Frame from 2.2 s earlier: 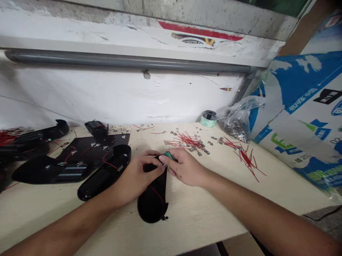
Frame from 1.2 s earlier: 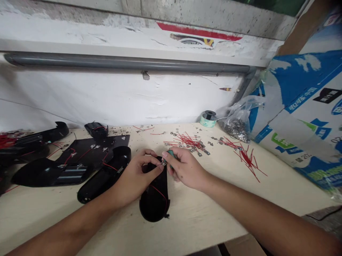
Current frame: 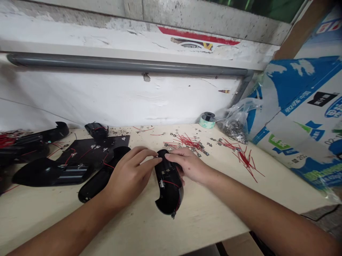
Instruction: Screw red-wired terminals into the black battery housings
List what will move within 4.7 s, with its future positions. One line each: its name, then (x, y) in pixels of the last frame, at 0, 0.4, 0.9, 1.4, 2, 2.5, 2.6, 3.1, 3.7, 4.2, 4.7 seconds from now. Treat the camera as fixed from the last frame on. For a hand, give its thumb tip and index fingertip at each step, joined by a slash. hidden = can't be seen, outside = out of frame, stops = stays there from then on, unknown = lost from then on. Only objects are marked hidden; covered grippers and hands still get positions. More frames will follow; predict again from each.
black battery housing: (168, 182) (166, 177) (165, 179) (165, 178) (166, 178) (166, 176) (166, 174) stops
left hand: (151, 163)/(163, 159) (155, 164)/(163, 157) (149, 162)/(160, 157) (149, 162)/(154, 161) (146, 163)/(152, 163) (150, 164)/(159, 159) (153, 164)/(160, 160) (156, 161)/(162, 161) (162, 162)/(166, 167) stops
right hand: (163, 155)/(172, 166) (166, 151)/(169, 163) (164, 154)/(170, 167) (165, 153)/(169, 166) (164, 154)/(171, 166) (165, 152)/(172, 163) (166, 151)/(172, 163) (167, 149)/(170, 161) (169, 147)/(178, 161) (166, 151)/(171, 160) (167, 150)/(171, 160)

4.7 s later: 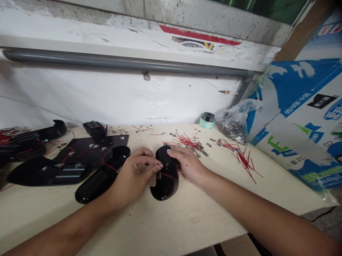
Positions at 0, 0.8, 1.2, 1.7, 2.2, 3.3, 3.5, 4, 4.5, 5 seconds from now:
black battery housing: (166, 173) (164, 170) (164, 167) (163, 163) (162, 171) (160, 164) (163, 159) (170, 146) (176, 145) (167, 170)
small green screwdriver: hidden hidden hidden (175, 146) (167, 167) (178, 159) hidden hidden hidden hidden
left hand: (161, 164)/(164, 167) (160, 163)/(163, 160) (162, 159)/(168, 158) (160, 157)/(164, 152) (160, 159)/(167, 158) (159, 154)/(163, 145) (156, 151)/(160, 144) (159, 164)/(159, 165) (158, 158)/(159, 156) (159, 157)/(163, 172)
right hand: (167, 150)/(171, 160) (167, 147)/(171, 160) (169, 146)/(169, 150) (169, 147)/(169, 144) (161, 158)/(167, 158) (168, 146)/(168, 151) (166, 146)/(169, 158) (176, 137)/(180, 151) (184, 133)/(190, 148) (169, 150)/(181, 164)

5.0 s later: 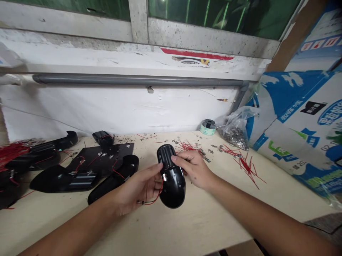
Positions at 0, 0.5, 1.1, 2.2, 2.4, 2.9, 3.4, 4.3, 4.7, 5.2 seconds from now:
black battery housing: (171, 176) (171, 180) (171, 178) (170, 183) (169, 182) (162, 169) (164, 175) (164, 177) (165, 179) (165, 182)
small green screwdriver: hidden hidden hidden hidden hidden (193, 149) (195, 157) hidden hidden hidden
red wire with metal terminal: hidden hidden hidden hidden hidden hidden hidden (183, 142) (173, 151) (165, 160)
left hand: (164, 163)/(167, 177) (169, 170)/(166, 181) (171, 171)/(165, 181) (168, 169)/(169, 176) (168, 169)/(169, 177) (163, 162)/(163, 167) (164, 165)/(177, 168) (166, 168)/(165, 166) (164, 170)/(157, 153) (165, 166)/(165, 161)
right hand: (172, 157)/(184, 170) (170, 161)/(182, 172) (170, 159)/(183, 172) (170, 162)/(181, 177) (169, 162)/(181, 177) (197, 136)/(191, 142) (196, 138)/(195, 154) (182, 143)/(184, 147) (171, 155)/(173, 150) (165, 161)/(167, 160)

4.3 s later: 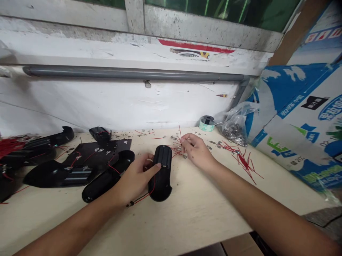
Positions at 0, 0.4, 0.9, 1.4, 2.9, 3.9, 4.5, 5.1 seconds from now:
red wire with metal terminal: (181, 138) (170, 146) (161, 156) (161, 161) stops
left hand: (163, 164)/(162, 162) (161, 165)/(154, 149) (161, 162)/(161, 157) (159, 161)/(161, 164) (160, 165)/(164, 170) (161, 165)/(162, 170) stops
right hand: (180, 139)/(181, 143) (167, 151)/(171, 146) (161, 156)/(164, 156) (171, 152)/(171, 143) (164, 155)/(166, 158) (163, 158)/(168, 159) (163, 156)/(166, 158) (167, 149)/(173, 157)

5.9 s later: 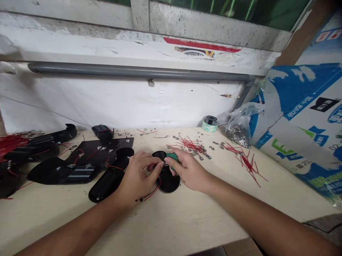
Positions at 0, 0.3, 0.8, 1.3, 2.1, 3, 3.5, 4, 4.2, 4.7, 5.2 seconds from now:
small green screwdriver: (172, 156) (172, 157) (178, 151) (177, 154) (171, 156) (171, 158) (172, 157) (176, 160) (176, 158) hidden hidden
red wire with metal terminal: (162, 163) (162, 163) (157, 154) (154, 161) (153, 162) (152, 161) (152, 161) (153, 162) (155, 165) (157, 168) (156, 168)
left hand: (162, 163)/(164, 169) (163, 164)/(165, 169) (165, 164)/(161, 155) (162, 161)/(163, 163) (165, 162)/(166, 165) (164, 161)/(165, 167) (165, 162)/(166, 166) (163, 162)/(164, 166) (164, 163)/(166, 169) (166, 167)/(167, 173) (166, 166)/(166, 172)
right hand: (166, 158)/(171, 166) (166, 158)/(171, 166) (171, 151)/(172, 160) (171, 152)/(171, 163) (168, 159)/(168, 162) (167, 160)/(167, 167) (168, 160)/(169, 168) (169, 159)/(173, 166) stops

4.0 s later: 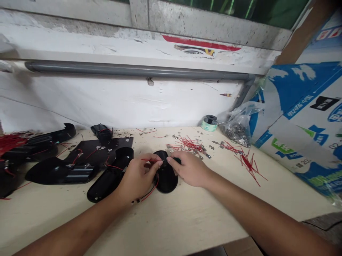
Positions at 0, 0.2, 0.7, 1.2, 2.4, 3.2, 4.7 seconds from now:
black battery housing: (166, 173) (167, 175) (165, 177) (165, 177) (164, 168) (160, 166) (159, 168)
small green screwdriver: (176, 159) (175, 157) hidden hidden hidden (172, 151) (173, 165)
red wire with metal terminal: (153, 161) (154, 164) (156, 167) (156, 168) (158, 154) (161, 154) (162, 157)
left hand: (162, 162)/(163, 165) (164, 162)/(165, 169) (166, 166)/(166, 172) (165, 166)/(165, 172) (164, 160)/(161, 152) (166, 158)/(168, 149) (164, 158)/(166, 154)
right hand: (169, 158)/(173, 166) (167, 156)/(168, 164) (167, 156)/(170, 165) (167, 156)/(171, 165) (169, 149)/(170, 159) (171, 150)/(174, 148) (168, 153)/(179, 164)

